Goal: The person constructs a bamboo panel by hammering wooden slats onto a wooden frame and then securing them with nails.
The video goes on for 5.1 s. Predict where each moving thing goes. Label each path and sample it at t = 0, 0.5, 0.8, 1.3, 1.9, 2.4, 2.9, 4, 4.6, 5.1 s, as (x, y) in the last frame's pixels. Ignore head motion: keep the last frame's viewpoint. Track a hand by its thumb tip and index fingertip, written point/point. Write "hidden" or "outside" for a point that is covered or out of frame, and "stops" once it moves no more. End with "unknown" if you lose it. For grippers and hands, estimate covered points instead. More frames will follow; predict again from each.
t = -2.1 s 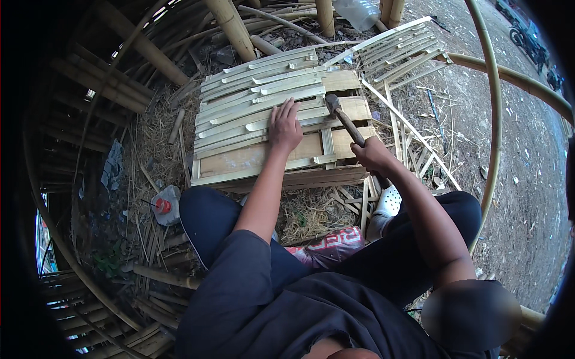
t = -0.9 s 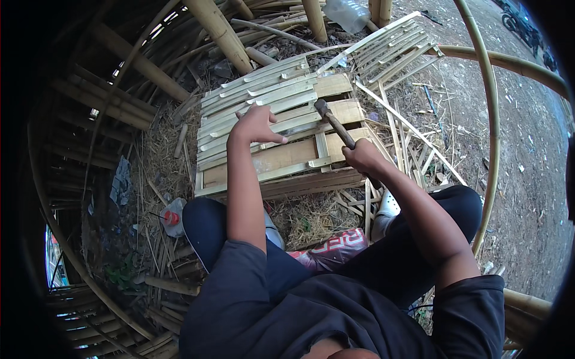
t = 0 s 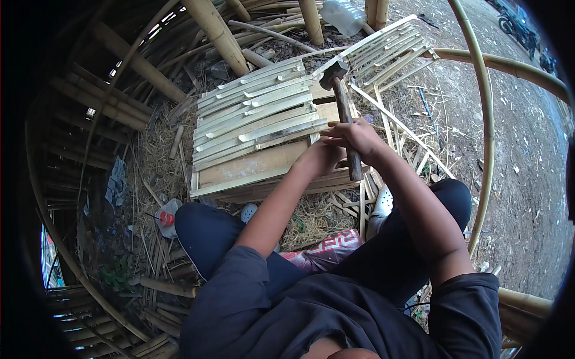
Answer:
hammer with wooden handle: (342, 106) (353, 107) (364, 113) (338, 126) (332, 133) (331, 139) (337, 139) (333, 140) (324, 152) (333, 140)
left hand: (329, 163)/(328, 162) (332, 145)/(342, 145) (285, 125)/(287, 111) stops
right hand: (336, 130)/(330, 132) (346, 124)/(345, 129) (353, 125)/(362, 132) (339, 138)/(358, 161) (339, 144)/(357, 167) (335, 152)/(352, 169) (346, 166)/(352, 163) (345, 165)/(353, 168) (336, 171)/(353, 178) (340, 162)/(352, 174)

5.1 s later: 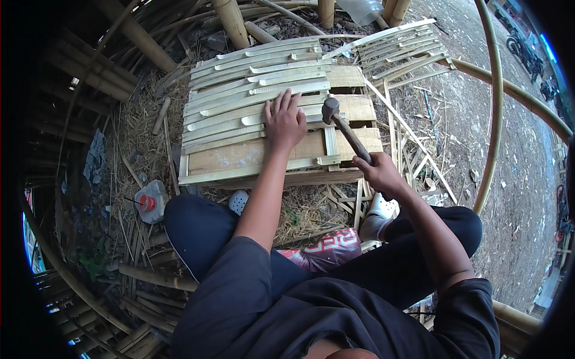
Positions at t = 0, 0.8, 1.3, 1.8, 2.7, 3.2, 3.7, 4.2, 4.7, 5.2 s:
hammer with wooden handle: (349, 136) (353, 135) (351, 137) (355, 129) (352, 136) (360, 114) (357, 125) (351, 134) (355, 125) (351, 135)
right hand: (355, 161)/(365, 174) (359, 162)/(368, 170) (359, 156)/(372, 179) (361, 155)/(370, 173) (358, 157)/(374, 175) (364, 145)/(377, 167) (364, 149)/(380, 173) (357, 154)/(374, 177) (362, 147)/(379, 171) (357, 154)/(373, 173)

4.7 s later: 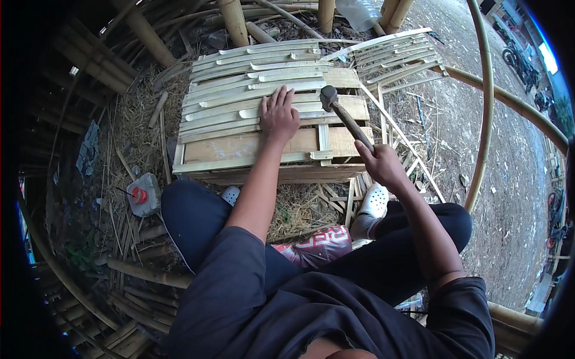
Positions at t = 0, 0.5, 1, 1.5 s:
hammer with wooden handle: (349, 122) (346, 132) (348, 129) (368, 110)
left hand: (291, 107)/(290, 88) (293, 107)/(293, 89) (292, 107)/(293, 88) (257, 90)/(255, 74)
right hand: (356, 142)/(372, 167) (351, 150)/(366, 170) (353, 148)/(369, 169) (358, 132)/(363, 147)

